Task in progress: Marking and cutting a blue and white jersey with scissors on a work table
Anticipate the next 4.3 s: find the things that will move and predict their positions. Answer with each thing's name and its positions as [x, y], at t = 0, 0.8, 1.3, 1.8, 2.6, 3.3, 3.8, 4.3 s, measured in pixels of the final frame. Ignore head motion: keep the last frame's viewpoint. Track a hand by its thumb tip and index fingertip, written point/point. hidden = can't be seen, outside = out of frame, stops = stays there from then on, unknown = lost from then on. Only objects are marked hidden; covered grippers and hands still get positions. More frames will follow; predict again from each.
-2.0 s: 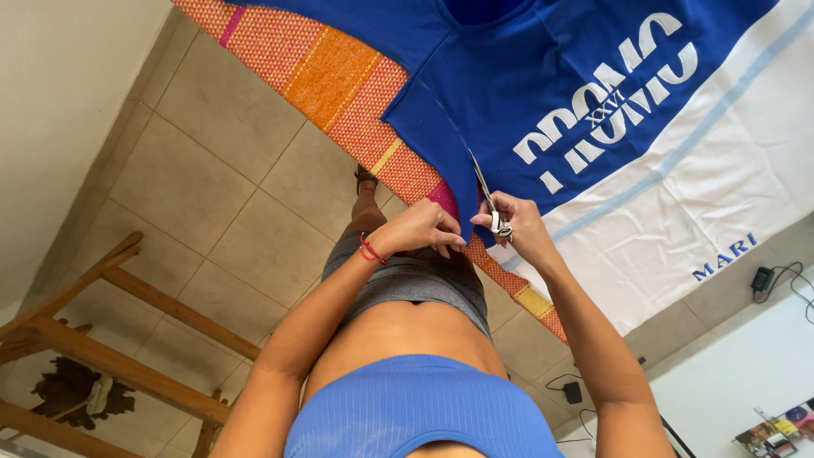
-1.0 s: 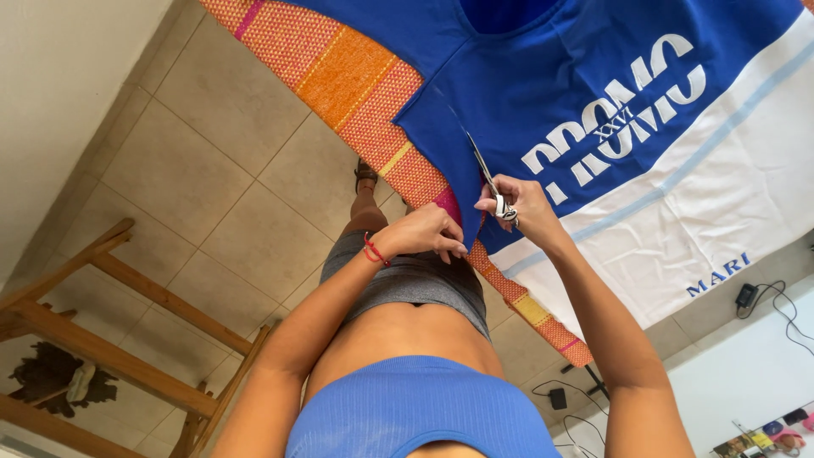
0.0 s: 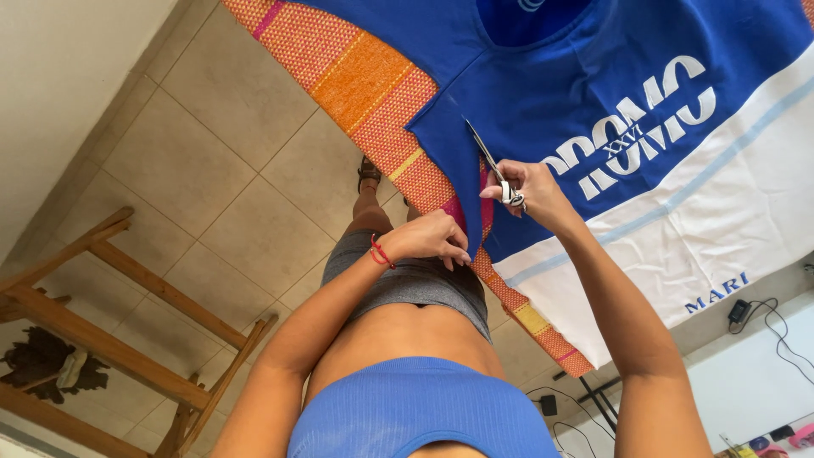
blue and white jersey: [610, 134] [610, 128] [602, 109] [590, 88] [575, 89] [571, 86] [576, 82] [576, 81]
metal scissors: [495, 169] [487, 150] [479, 135] [479, 134] [481, 135] [475, 125] [471, 117] [471, 119]
blue fabric strip: [448, 159] [446, 156] [444, 147] [448, 153] [451, 142] stops
left hand: [465, 260]/[472, 261] [464, 262]/[469, 264] [466, 261]/[472, 264] [425, 113]/[412, 101] [440, 95]/[440, 91] stops
right hand: [480, 196]/[490, 192] [474, 178]/[484, 173] [468, 165]/[480, 161] [467, 163]/[477, 158] [472, 167]/[478, 157] [464, 154]/[473, 148] stops

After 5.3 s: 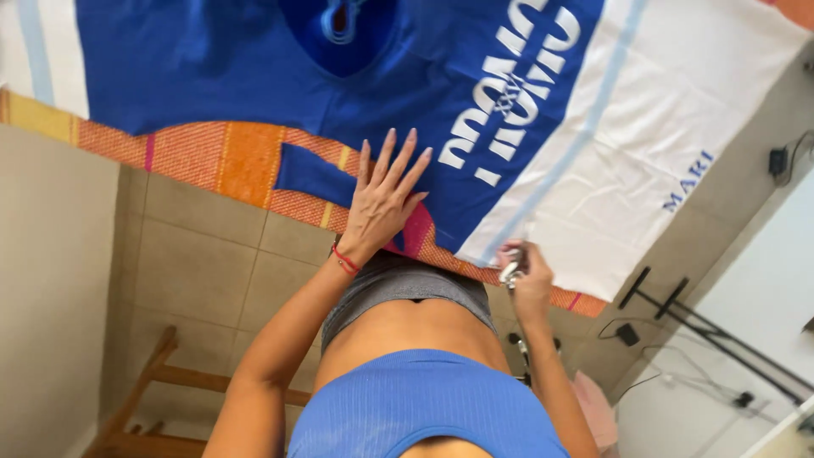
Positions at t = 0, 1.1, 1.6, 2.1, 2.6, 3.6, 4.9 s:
blue and white jersey: [407, 89] [407, 89] [407, 89] [407, 89] [407, 89] [407, 89] [312, 34]
metal scissors: [515, 263] [376, 206] [354, 190] outside outside hidden hidden
blue fabric strip: [320, 178] [314, 190] [309, 165] outside outside hidden hidden
left hand: [428, 186]/[433, 149] [187, 166]/[156, 140] outside outside outside outside outside
right hand: [498, 252]/[507, 244] [352, 224]/[377, 198] [335, 201]/[352, 196] outside outside outside [457, 260]/[459, 258]

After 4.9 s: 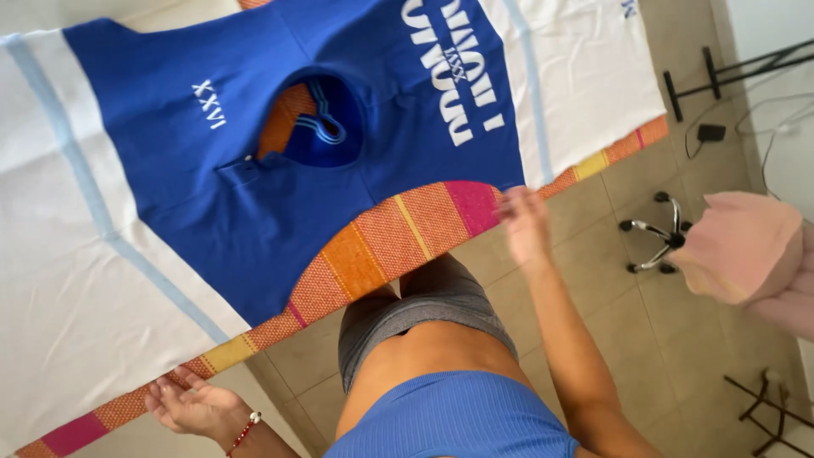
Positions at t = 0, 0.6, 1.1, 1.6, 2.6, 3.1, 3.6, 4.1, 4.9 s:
blue and white jersey: [293, 165] [295, 166] [309, 142] [338, 165] [445, 111] [441, 114] [439, 109] [438, 109] [437, 97]
left hand: [164, 386]/[149, 394] [143, 364]/[128, 367] outside [21, 437]/outside [155, 178]/[155, 168] [111, 37]/[105, 37] [89, 18]/[87, 23] outside [231, 362]/[221, 381]
right hand: [514, 192]/[514, 190] [618, 126]/[618, 154] [689, 62]/[670, 37] [719, 98]/[702, 82] [442, 229]/[436, 215] [431, 231]/[446, 231] [426, 215]/[439, 223] [423, 206]/[429, 206] [454, 166]/[464, 165]

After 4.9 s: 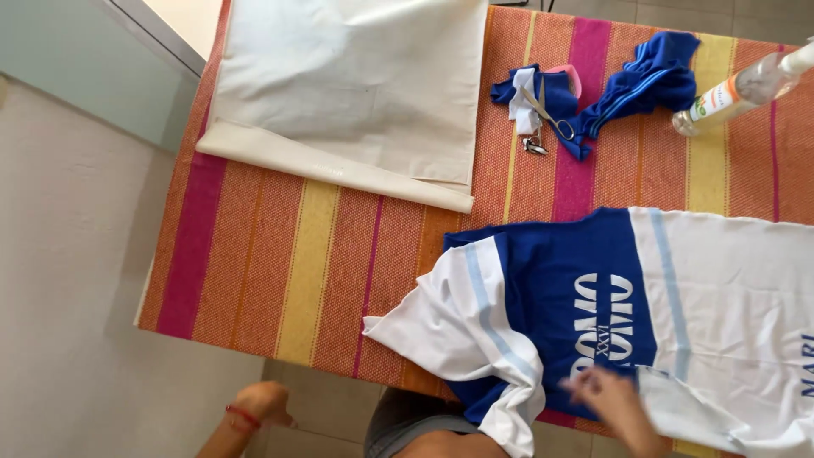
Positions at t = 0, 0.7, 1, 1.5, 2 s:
cream folded cloth: [346, 95] [345, 83] [353, 80] [357, 76] [339, 91]
left hand: [287, 402]/[272, 413] [287, 160]/[286, 138] [248, 106]/[244, 99] [336, 143]/[342, 109] [440, 213]/[447, 188]
right hand: [559, 382]/[568, 385] [463, 193]/[468, 187] [475, 122]/[478, 116] [469, 130]/[480, 114] [616, 403]/[618, 397]

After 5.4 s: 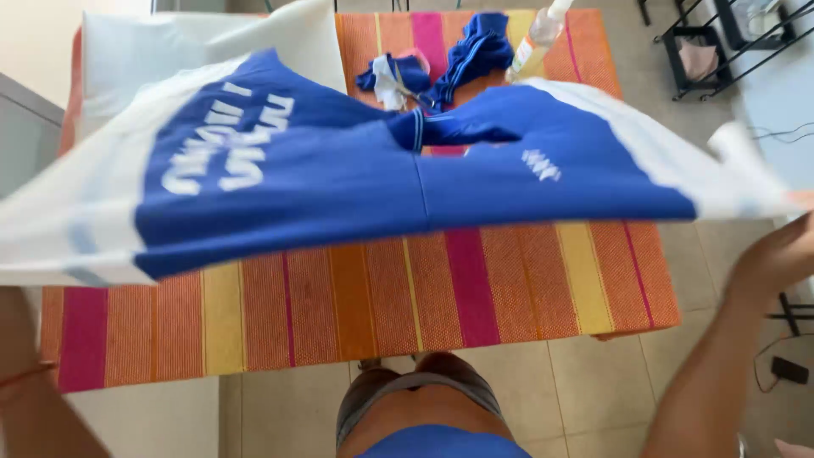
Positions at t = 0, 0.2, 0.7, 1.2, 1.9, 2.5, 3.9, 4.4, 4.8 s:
blue and white jersey: hidden [392, 197] [404, 226] [407, 245] [408, 248] [418, 258] [429, 252] [431, 242] [432, 241]

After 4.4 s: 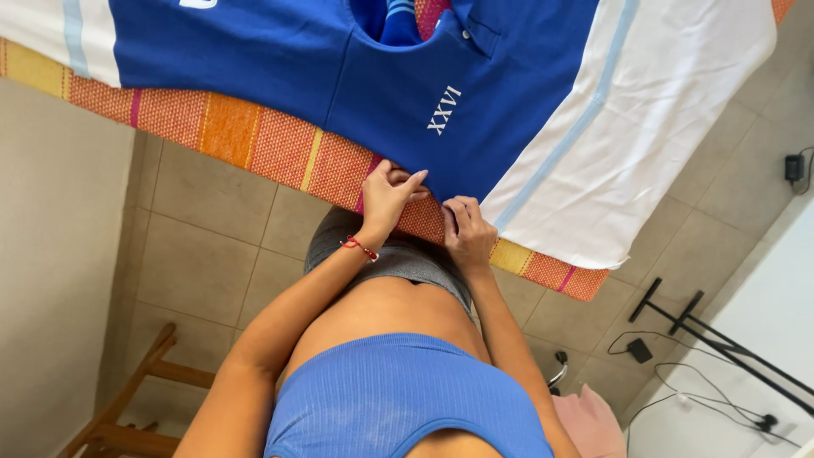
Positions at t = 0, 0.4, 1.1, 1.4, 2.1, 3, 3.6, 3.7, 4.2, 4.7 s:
blue and white jersey: [394, 76] [391, 78] [390, 78] [391, 80] [388, 84] [381, 82] stops
left hand: [425, 172]/[413, 168] [418, 172]/[408, 179] [370, 140]/[365, 146] [355, 133]/[349, 133] [331, 130]/[330, 135] [303, 113]/[306, 120] [300, 122]/[292, 136] [307, 135]/[304, 132] [313, 124]/[319, 129] [320, 126]/[320, 128]
right hand: [443, 206]/[443, 204] [443, 171]/[439, 182] [414, 179]/[421, 198] [414, 175]/[423, 193] [341, 166]/[335, 131] [326, 137]/[327, 135] [332, 138]/[323, 133] [333, 137]/[324, 132] [329, 138]/[331, 128] [344, 135]/[341, 134]

